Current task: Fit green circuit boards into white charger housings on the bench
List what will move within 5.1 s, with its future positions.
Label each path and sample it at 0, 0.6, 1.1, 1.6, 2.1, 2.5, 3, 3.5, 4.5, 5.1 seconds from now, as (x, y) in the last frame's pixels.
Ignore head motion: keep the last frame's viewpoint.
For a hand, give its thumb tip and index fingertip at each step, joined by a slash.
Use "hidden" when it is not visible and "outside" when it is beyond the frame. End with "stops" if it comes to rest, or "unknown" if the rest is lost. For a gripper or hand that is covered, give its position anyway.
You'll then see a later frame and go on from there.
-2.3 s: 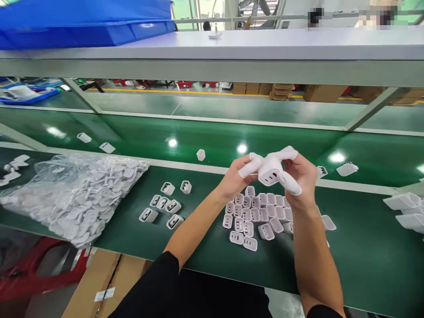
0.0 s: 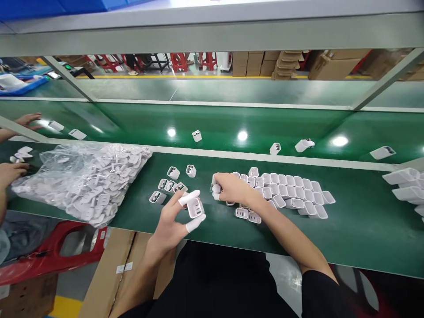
white charger housing: (195, 208) (194, 210) (191, 209) (188, 209) (185, 202) (190, 201) (196, 214) (193, 197) (176, 135) (173, 131)
green circuit board: (216, 188) (202, 208) (189, 215) (188, 214) (189, 196) (194, 196) hidden hidden hidden hidden
white charger housing: (302, 146) (302, 146) (302, 146) (302, 146) (302, 146) (302, 146) (302, 146) (302, 146) (302, 146) (208, 136)
left hand: (200, 214)/(201, 193) (208, 213)/(198, 195) (205, 213)/(193, 195) (204, 211)/(192, 195) (207, 209)/(194, 189) (210, 210)/(196, 190) (204, 239)/(192, 196) (218, 207)/(205, 188) (180, 141)/(177, 134) (208, 145)/(207, 136)
right hand: (220, 193)/(214, 188) (219, 217)/(216, 191) (210, 224)/(201, 200) (208, 222)/(197, 201) (204, 215)/(195, 191) (207, 205)/(208, 212) (203, 225)/(203, 197) (211, 190)/(209, 182) (248, 149)/(234, 153) (257, 141)/(245, 146)

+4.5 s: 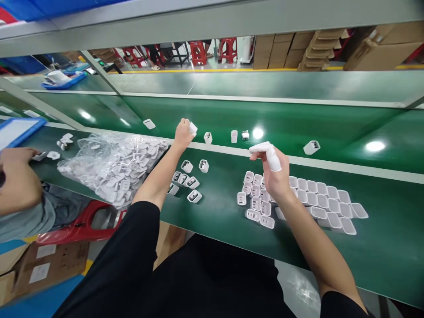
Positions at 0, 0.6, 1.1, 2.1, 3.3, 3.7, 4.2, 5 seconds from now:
white charger housing: (192, 129) (107, 124) stops
white charger housing: (234, 136) (225, 130) (235, 126) (228, 165) (205, 188) (208, 189) (194, 200) (171, 206)
green circuit board: (245, 135) (245, 135) (243, 147) (239, 169) (239, 167) (240, 165) (215, 200) (210, 204)
left hand: (195, 136)/(193, 128) (222, 141)/(222, 132) (232, 135)/(227, 128) (234, 179)/(219, 161) (222, 173)/(212, 172) (227, 193)/(225, 178) (231, 210)/(221, 182) (228, 210)/(220, 183)
right hand: (267, 148)/(251, 152) (279, 139)/(264, 145) (288, 138)/(271, 144) (240, 172)/(237, 175) (232, 179)/(235, 165) (236, 173)/(234, 157) (231, 215)/(227, 188) (230, 216)/(222, 191)

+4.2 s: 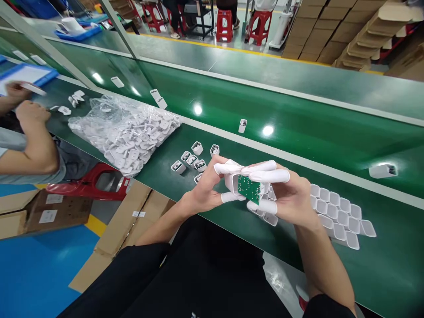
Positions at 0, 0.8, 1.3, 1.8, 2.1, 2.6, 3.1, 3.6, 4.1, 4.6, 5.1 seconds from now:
white charger housing: (233, 183) (211, 185) (219, 181) (230, 182) (246, 179) (273, 170) (278, 143) (256, 125) (207, 117) stops
green circuit board: (248, 188) (246, 191) (237, 178) hidden hidden hidden hidden hidden hidden hidden hidden
left hand: (242, 200)/(241, 170) (241, 200)/(240, 170) (240, 196)/(235, 168) (238, 205)/(236, 163) (249, 191)/(237, 174) (250, 176)/(243, 167) (262, 155)/(253, 150) (229, 163)/(228, 155) (231, 163)/(233, 158) (230, 179)/(228, 174) (239, 203)/(240, 199)
right hand: (246, 205)/(253, 178) (244, 206)/(245, 180) (239, 196)/(240, 162) (241, 198)/(249, 164) (251, 172)/(242, 163) (253, 161)/(248, 161) (267, 140)/(270, 136) (260, 130)/(258, 126) (237, 168)/(237, 176) (243, 183)/(237, 181) (251, 196)/(247, 202)

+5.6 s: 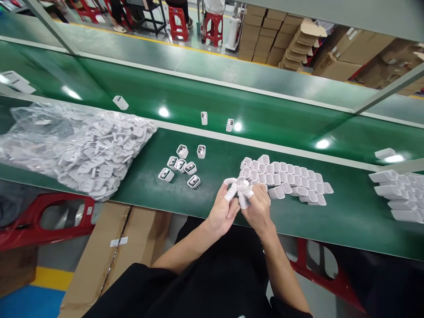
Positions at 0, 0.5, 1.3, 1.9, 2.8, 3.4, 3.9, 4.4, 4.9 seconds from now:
left hand: (240, 187)/(237, 186) (225, 194)/(220, 189) (217, 236)/(211, 221) (153, 250)/(157, 235) (154, 278)/(157, 266) (192, 278)/(187, 265) (221, 247)/(210, 240) (200, 198)/(195, 208) (188, 199)/(186, 203)
right hand: (241, 192)/(238, 195) (239, 207)/(237, 210) (216, 229)/(225, 240) (162, 252)/(166, 263) (178, 271)/(181, 286) (208, 266)/(206, 281) (226, 228)/(222, 238) (208, 208)/(205, 213) (200, 209)/(202, 218)

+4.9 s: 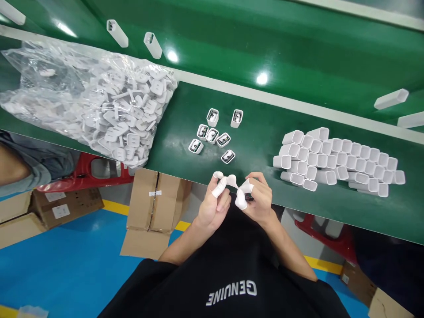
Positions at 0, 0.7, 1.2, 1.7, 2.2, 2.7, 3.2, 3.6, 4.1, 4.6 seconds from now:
white charger housing: (223, 140) (223, 140) (230, 143) (228, 180) (261, 221) (282, 247) (277, 252) (278, 249) (278, 242) (274, 232)
green circuit board: hidden hidden (234, 140) (235, 175) (297, 230) (313, 261) (301, 262) (299, 254) (295, 247) (265, 219)
left hand: (228, 180)/(222, 181) (198, 165)/(207, 175) (230, 165)/(218, 148) (225, 182)/(231, 171) (278, 231)/(270, 203) (288, 249)/(299, 232) (280, 248)/(294, 237) (281, 244)/(292, 227) (280, 240)/(287, 219) (284, 248)/(264, 204)
right hand: (238, 189)/(242, 200) (231, 147)/(223, 137) (236, 148)/(235, 140) (246, 179)/(242, 180) (298, 243)/(304, 222) (302, 273)/(338, 263) (293, 274)/(320, 266) (291, 263)/(313, 255) (287, 258)/(303, 244) (286, 235)/(297, 239)

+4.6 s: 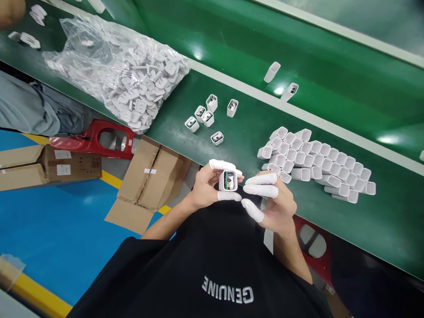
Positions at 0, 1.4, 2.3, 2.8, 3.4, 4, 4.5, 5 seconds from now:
white charger housing: (228, 181) (228, 178) (209, 146) (234, 61) (282, 56) (279, 42) stops
white charger housing: (272, 72) (272, 72) (272, 72) (272, 72) (201, 25) (193, 111) (245, 176) (329, 84)
green circuit board: hidden (396, 100) (396, 100) (396, 100) (396, 100) (396, 100) (411, 99) hidden
left hand: (239, 207)/(231, 170) (232, 199)/(231, 158) (213, 148)/(208, 144) (218, 99)/(209, 95) (202, 46)/(197, 29) (206, 135)/(182, 122) (243, 181)/(232, 169) (315, 106)/(320, 90)
right hand: (243, 197)/(245, 190) (232, 184)/(240, 157) (212, 138)/(211, 138) (237, 91)/(243, 82) (273, 81)/(273, 75) (352, 121)/(354, 111) (341, 112)/(343, 111) outside

